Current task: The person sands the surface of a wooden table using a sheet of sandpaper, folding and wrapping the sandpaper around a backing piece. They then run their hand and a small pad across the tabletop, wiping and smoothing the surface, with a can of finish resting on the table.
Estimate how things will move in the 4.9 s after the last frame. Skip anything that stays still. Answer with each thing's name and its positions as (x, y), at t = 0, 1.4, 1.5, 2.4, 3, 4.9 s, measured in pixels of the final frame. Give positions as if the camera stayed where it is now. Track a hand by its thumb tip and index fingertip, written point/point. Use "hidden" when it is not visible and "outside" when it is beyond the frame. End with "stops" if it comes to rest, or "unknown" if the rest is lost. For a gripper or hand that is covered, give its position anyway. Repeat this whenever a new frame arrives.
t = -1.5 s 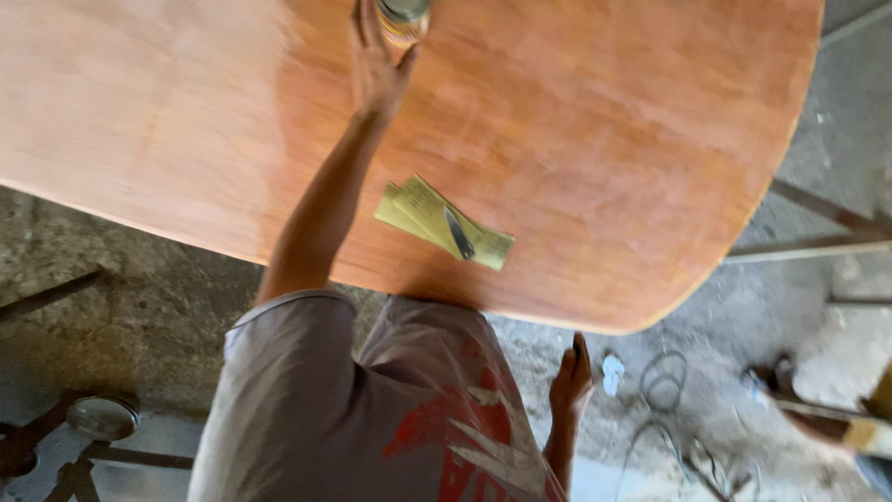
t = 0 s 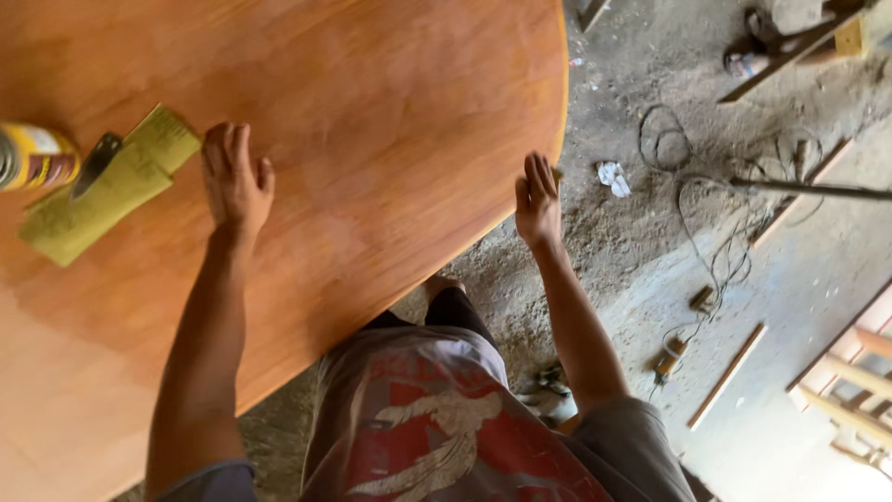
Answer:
small folded sandpaper pad: (552, 179) (528, 160) (529, 159) (531, 157) (534, 158) (499, 156)
left hand: (262, 157)/(237, 119) (289, 124)/(256, 82) (290, 124)/(257, 82) (294, 121)/(259, 78) stops
right hand: (520, 172)/(528, 150) (502, 154)/(526, 133) (502, 154)/(527, 132) (507, 149)/(529, 129) (513, 147)/(531, 128) (466, 166)/(481, 142)

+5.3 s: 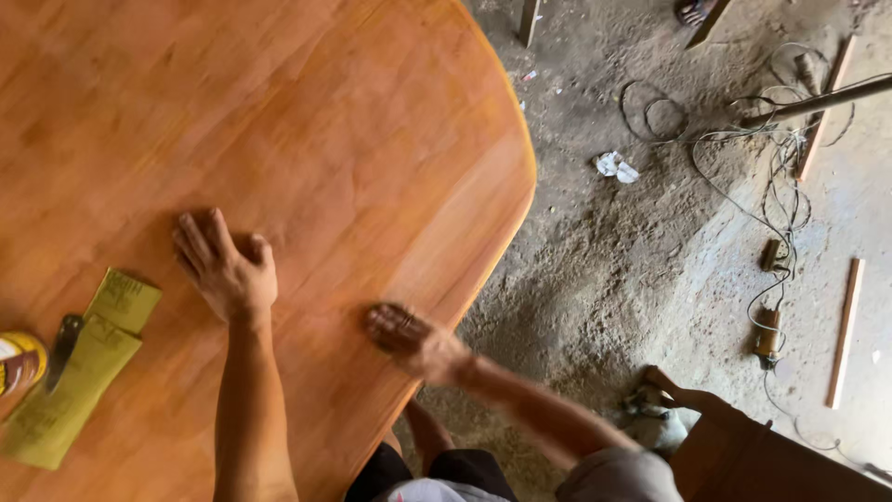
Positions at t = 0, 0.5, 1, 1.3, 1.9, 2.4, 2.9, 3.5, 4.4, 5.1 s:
small folded sandpaper pad: (394, 326) (446, 249) (528, 185) (471, 261) (456, 287) (458, 310) (511, 237) (463, 300) (499, 261) (495, 259)
left hand: (255, 237)/(213, 210) (250, 236)/(207, 210) (246, 240)/(205, 214) (244, 243)/(204, 214) (234, 246)/(195, 214) (225, 255)/(191, 215) (223, 251)/(187, 214) (218, 244)/(182, 210) (220, 250)/(182, 214) (349, 150)/(303, 119)
right hand: (405, 292)/(392, 270) (455, 240)/(444, 218) (484, 211)/(486, 186) (449, 293)/(445, 267) (452, 282)/(464, 255) (452, 295)/(464, 263) (477, 251)/(493, 225) (462, 287)/(473, 254) (482, 265)/(494, 234) (478, 262)/(491, 228)

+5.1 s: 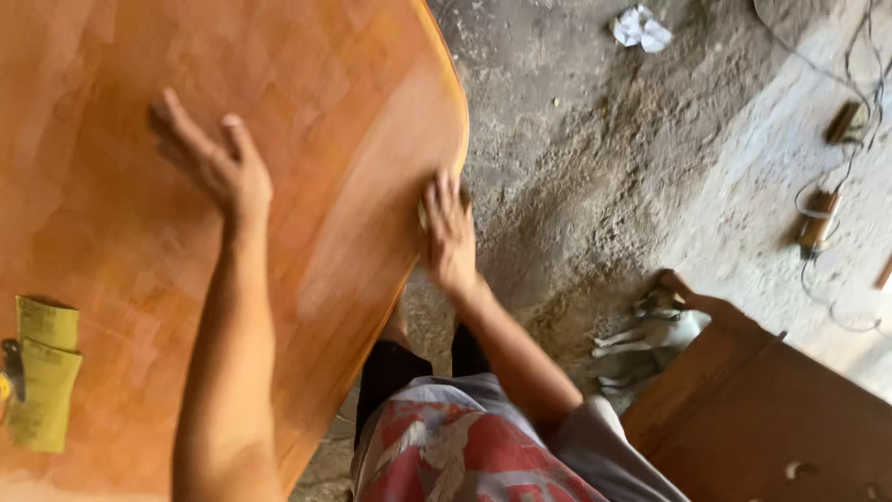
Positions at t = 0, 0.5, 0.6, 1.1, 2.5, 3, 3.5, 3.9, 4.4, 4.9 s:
small folded sandpaper pad: (446, 205) (459, 170) (460, 111) (461, 202) (403, 22) (411, 36) (462, 82) (462, 80) (442, 54) (467, 144)
left hand: (229, 106)/(153, 78) (251, 110)/(191, 79) (250, 115)/(191, 85) (257, 126)/(194, 96) (276, 120)/(214, 90) (271, 122)/(211, 94) (276, 111)/(211, 82) (289, 97)/(210, 65) (228, 145)/(167, 105) (227, 139)/(171, 111)
right hand: (428, 210)/(436, 169) (439, 173)/(431, 148) (443, 162)/(437, 135) (444, 187)/(441, 158) (378, 52)/(379, 3) (390, 57)/(393, 13) (439, 118)/(442, 83) (436, 99)/(443, 58) (422, 81)/(425, 39) (440, 135)/(444, 95)

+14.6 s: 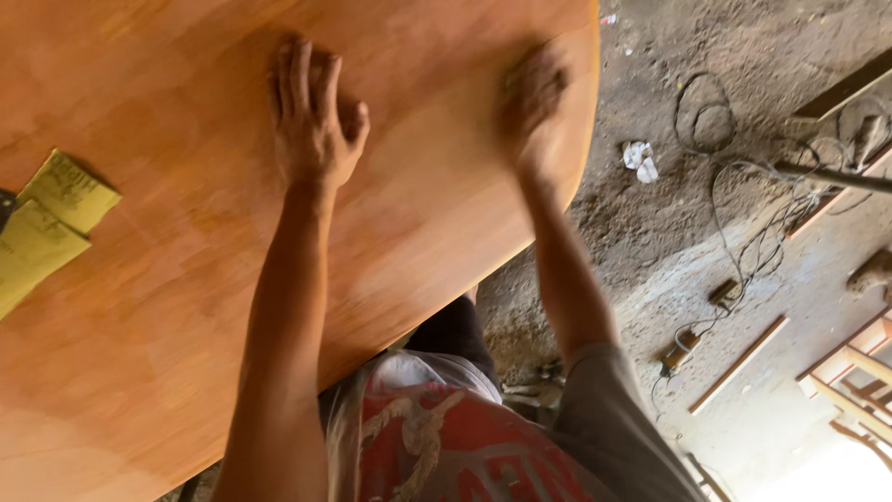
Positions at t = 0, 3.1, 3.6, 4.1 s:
small folded sandpaper pad: hidden (593, 136) (603, 114) (591, 42)

